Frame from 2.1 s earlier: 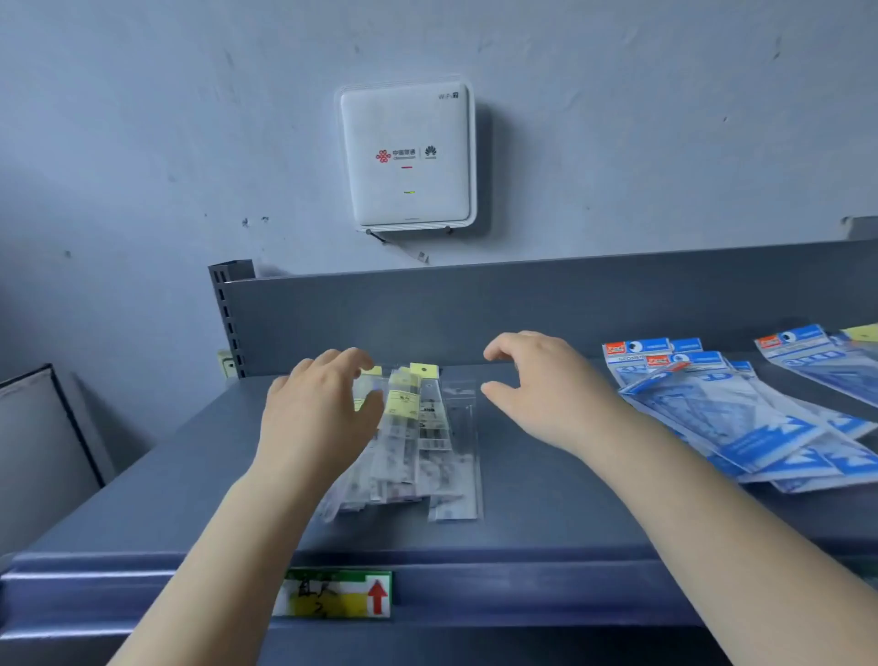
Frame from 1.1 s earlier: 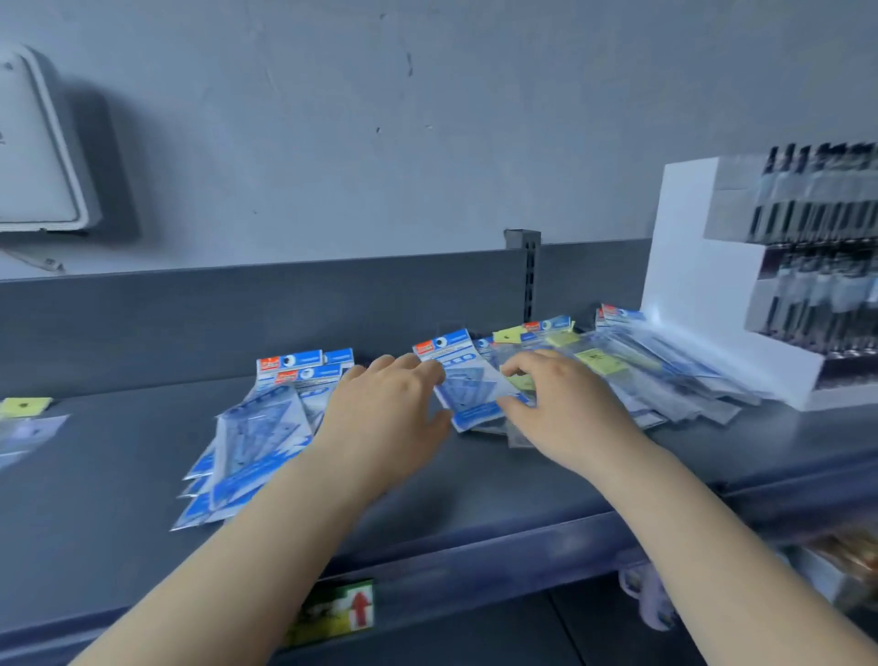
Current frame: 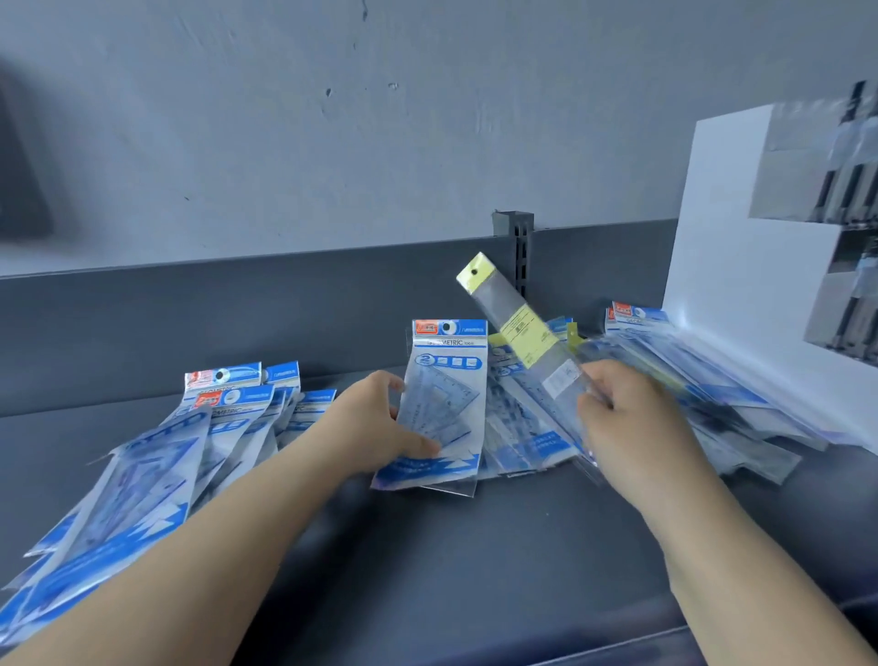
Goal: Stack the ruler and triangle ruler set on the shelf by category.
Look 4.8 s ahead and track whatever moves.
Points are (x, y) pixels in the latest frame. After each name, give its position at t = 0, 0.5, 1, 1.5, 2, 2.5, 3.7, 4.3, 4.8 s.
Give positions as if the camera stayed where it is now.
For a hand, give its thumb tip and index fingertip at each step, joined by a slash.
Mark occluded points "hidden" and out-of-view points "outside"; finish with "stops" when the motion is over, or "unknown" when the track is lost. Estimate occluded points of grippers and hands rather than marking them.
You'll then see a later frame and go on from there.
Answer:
triangle ruler set in blue packet: (439, 405) (343, 286) (207, 468) stops
clear ruler with yellow label: (532, 354) (496, 257) (144, 381) outside outside hidden hidden hidden hidden
left hand: (439, 446)/(406, 385) (307, 345)/(318, 334) (85, 439)/(80, 387) outside outside outside (603, 444)/(573, 389) (527, 454)/(489, 414) (480, 448)/(429, 454)
right hand: (584, 386)/(557, 373) (507, 370)/(496, 342) (127, 484)/(126, 412) outside outside outside (626, 422)/(626, 417) (626, 452)/(625, 406) (635, 465)/(675, 453)

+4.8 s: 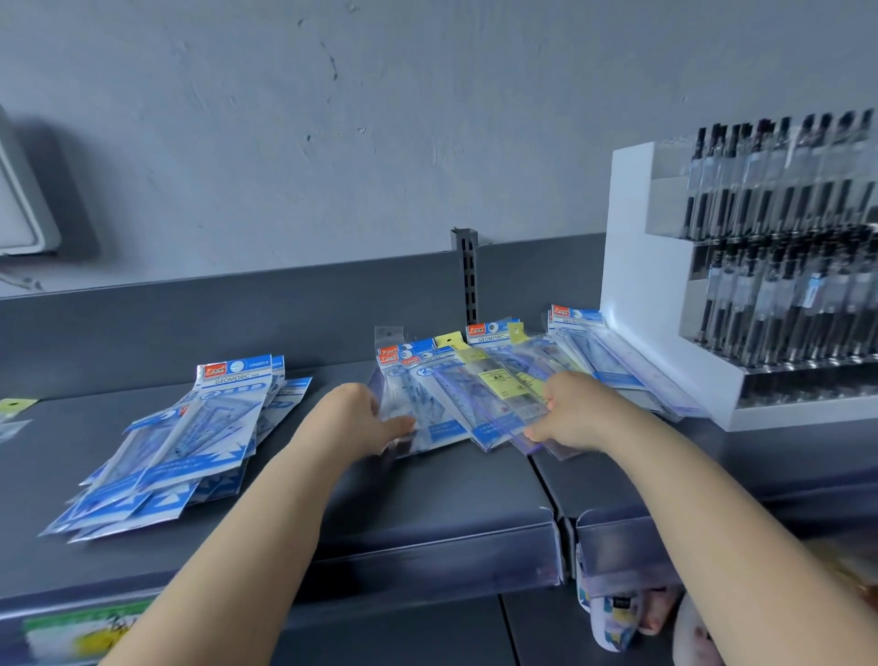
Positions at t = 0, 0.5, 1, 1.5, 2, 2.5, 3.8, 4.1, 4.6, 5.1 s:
clear ruler with blue markings: (395, 409) (387, 385) (351, 318) outside outside hidden hidden hidden hidden hidden
clear ruler with yellow label: (510, 390) (523, 356) (450, 306) (38, 368) outside outside hidden hidden hidden hidden
purple-tinted ruler in sleeve: hidden hidden hidden hidden hidden hidden (497, 396) (497, 396) (497, 396) (510, 375)
left hand: (411, 421)/(369, 424) (372, 403)/(369, 396) (360, 362)/(350, 338) outside outside outside (447, 404)/(447, 367) (476, 412)/(488, 377) (451, 400)/(404, 385) (408, 386)/(393, 356)
right hand: (526, 434)/(550, 422) (562, 384)/(547, 383) (460, 373)/(465, 334) (70, 450)/(69, 402) outside outside (484, 392)/(492, 361) (493, 402)/(504, 403) (493, 429)/(492, 399) (535, 383)/(508, 360)

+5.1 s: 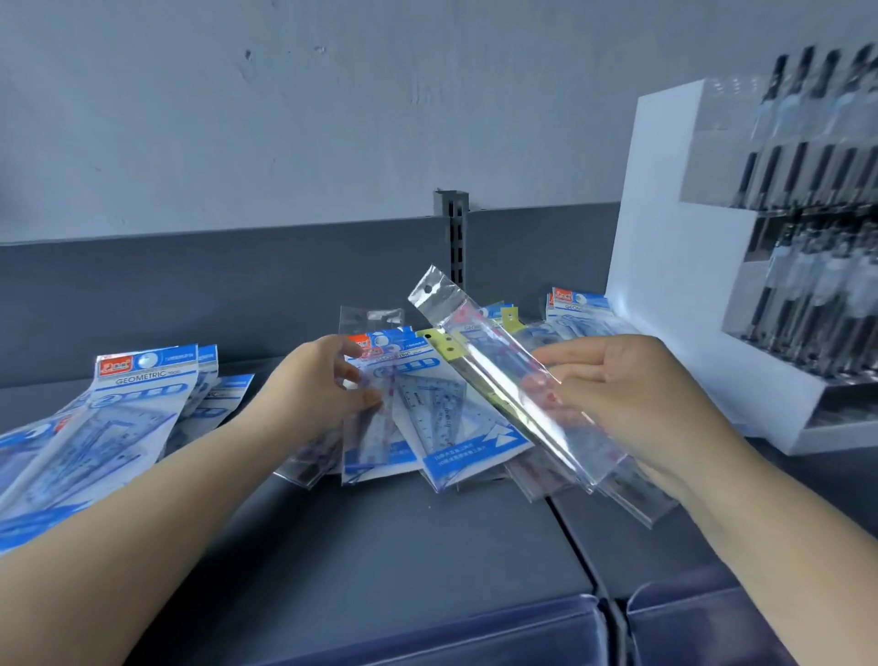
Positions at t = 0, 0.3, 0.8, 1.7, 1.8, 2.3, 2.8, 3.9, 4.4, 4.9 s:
clear patterned ruler in sleeve: (336, 419) (346, 416) (308, 349) outside outside outside hidden hidden hidden hidden
purple-tinted ruler in sleeve: (514, 378) (501, 369) (475, 336) outside outside outside hidden hidden hidden hidden
triangle ruler set in blue packet: (446, 409) (446, 409) (446, 409) (446, 409) (446, 409) (446, 409) (446, 409) (446, 409) (414, 388) (397, 352)
clear ruler with yellow label: hidden hidden hidden hidden hidden hidden hidden (511, 395) (545, 402) (510, 311)
left hand: (381, 388)/(362, 349) (378, 378)/(350, 360) (306, 355)/(320, 353) outside outside outside outside (467, 423)/(403, 392) (429, 411)/(376, 371) (367, 385)/(368, 377)
right hand: (550, 391)/(516, 362) (547, 398)/(521, 364) (510, 400)/(478, 347) outside outside outside outside (546, 427)/(545, 403) (555, 406)/(563, 367) (546, 358)/(528, 328)

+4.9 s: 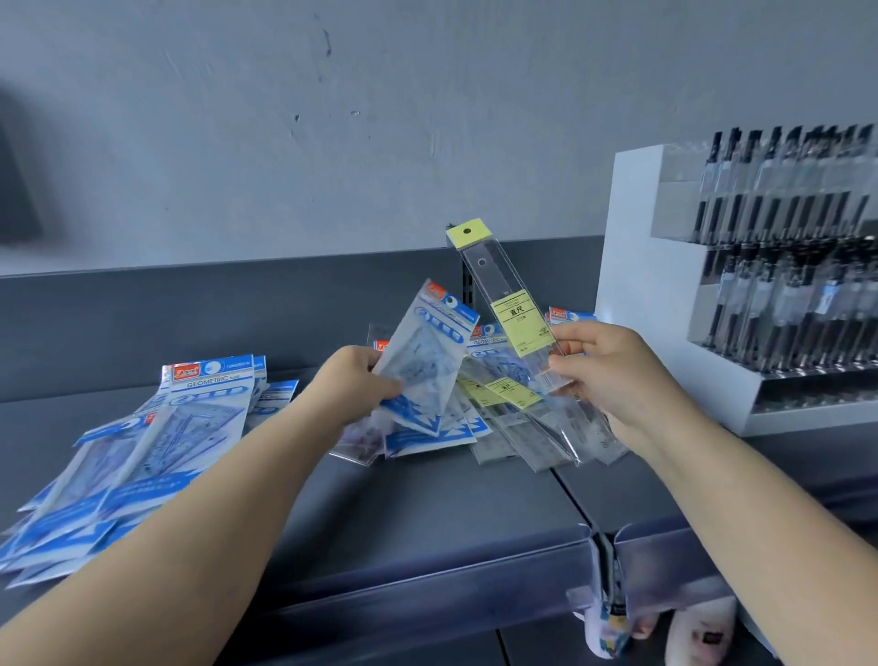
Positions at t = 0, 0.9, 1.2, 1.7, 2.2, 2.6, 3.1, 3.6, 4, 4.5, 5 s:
triangle ruler set in blue packet: (427, 357) (89, 471) (89, 471) (89, 471) (89, 471) (89, 471) (89, 471) (89, 471) (89, 471) hidden hidden
clear ruler with yellow label: (519, 323) (125, 377) outside outside outside hidden hidden hidden hidden hidden hidden
triangle ruler set in blue packet: (439, 426) (439, 426) (439, 426) (439, 426) (439, 426) (439, 426) (425, 394) (421, 371) (383, 324) (170, 410) (166, 427)
clear ruler with yellow label: (528, 408) (528, 408) (528, 408) (528, 408) (528, 408) (528, 408) (528, 408) (532, 393) (503, 317) (230, 346) outside
left hand: (399, 386)/(399, 380) outside outside outside outside (283, 457)/(272, 430) (445, 417)/(397, 397) (413, 413)/(391, 380) (343, 361)/(352, 348) (132, 437)/(110, 406) outside
right hand: (547, 360)/(534, 335) (121, 406)/(103, 365) outside outside (50, 414)/(75, 390) (404, 409)/(404, 383) (538, 411)/(537, 390) (544, 409)/(550, 366) (523, 356)/(511, 317) (260, 398)/(255, 342) outside

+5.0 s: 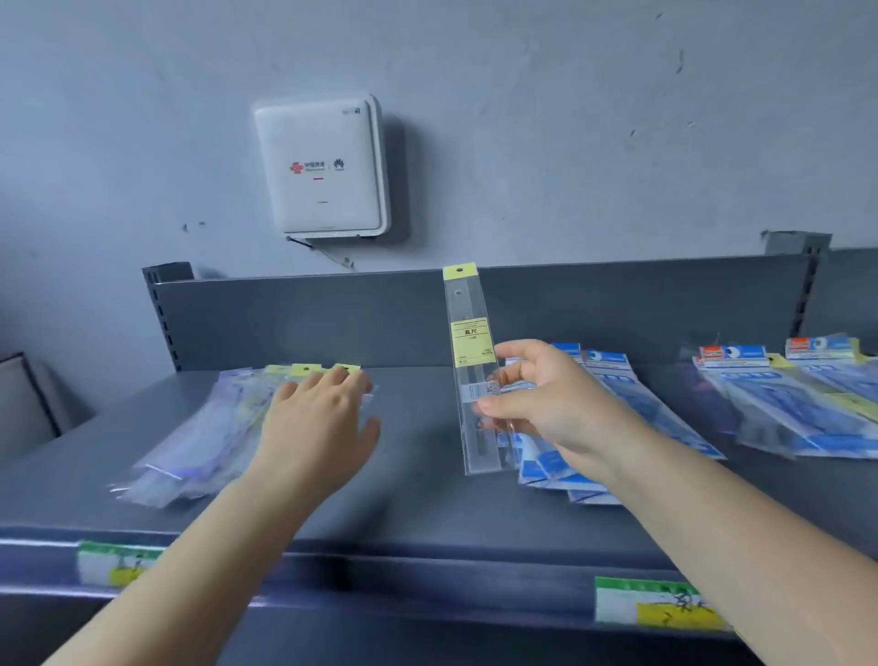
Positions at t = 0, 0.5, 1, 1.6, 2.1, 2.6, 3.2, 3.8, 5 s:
clear ruler with yellow label: (475, 368) (268, 389) hidden hidden hidden hidden hidden hidden hidden
triangle ruler set in blue packet: (782, 398) (782, 398) (782, 398) (782, 398) (782, 398) (769, 406) (745, 389) (683, 335) (600, 400)
clear ruler with yellow label: (837, 412) (837, 412) (837, 412) (837, 412) (837, 412) (870, 421) outside outside (257, 358)
left hand: (382, 401)/(371, 371) (212, 371)/(205, 353) (384, 366)/(376, 348) (774, 392)/(740, 370) outside/(828, 402) (848, 427)/(764, 417) (778, 418)/(731, 352) (678, 364)/(694, 342) (176, 413)/(177, 381)
right hand: (475, 406)/(481, 352) (261, 370)/(321, 338) (453, 366)/(463, 354) outside/(866, 379) outside outside outside outside (236, 397)/(284, 340)

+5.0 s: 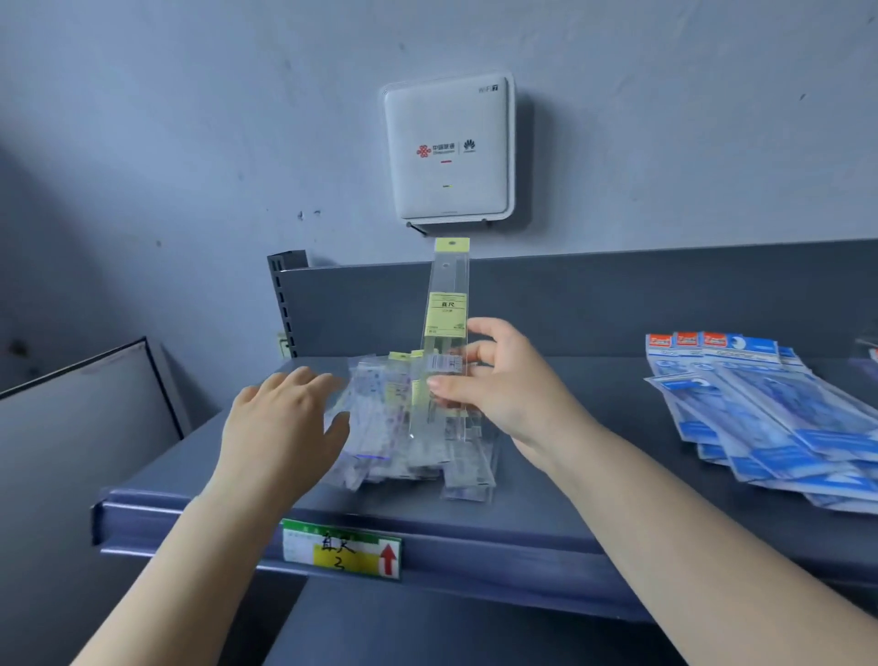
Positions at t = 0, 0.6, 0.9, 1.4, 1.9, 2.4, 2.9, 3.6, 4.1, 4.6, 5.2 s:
clear ruler with yellow label: (442, 343) (498, 385) (530, 409) hidden hidden hidden hidden hidden hidden hidden hidden
clear ruler with yellow label: outside outside outside outside outside outside outside (521, 379) (358, 358) (375, 413) (375, 413)
clear ruler with yellow label: outside outside outside outside outside outside outside (595, 382) (457, 358) (428, 422) (428, 422)
left hand: (346, 397)/(339, 365) (514, 410)/(500, 392) (766, 423)/(723, 417) outside outside outside outside (520, 398)/(517, 376) (360, 373)/(353, 351) (355, 379)/(352, 359) (668, 423)/(641, 405)
right hand: (424, 383)/(453, 325) (680, 381)/(682, 365) outside outside outside outside outside (618, 414)/(636, 343) (437, 380)/(462, 322) (395, 376)/(407, 338) (742, 413)/(749, 392)

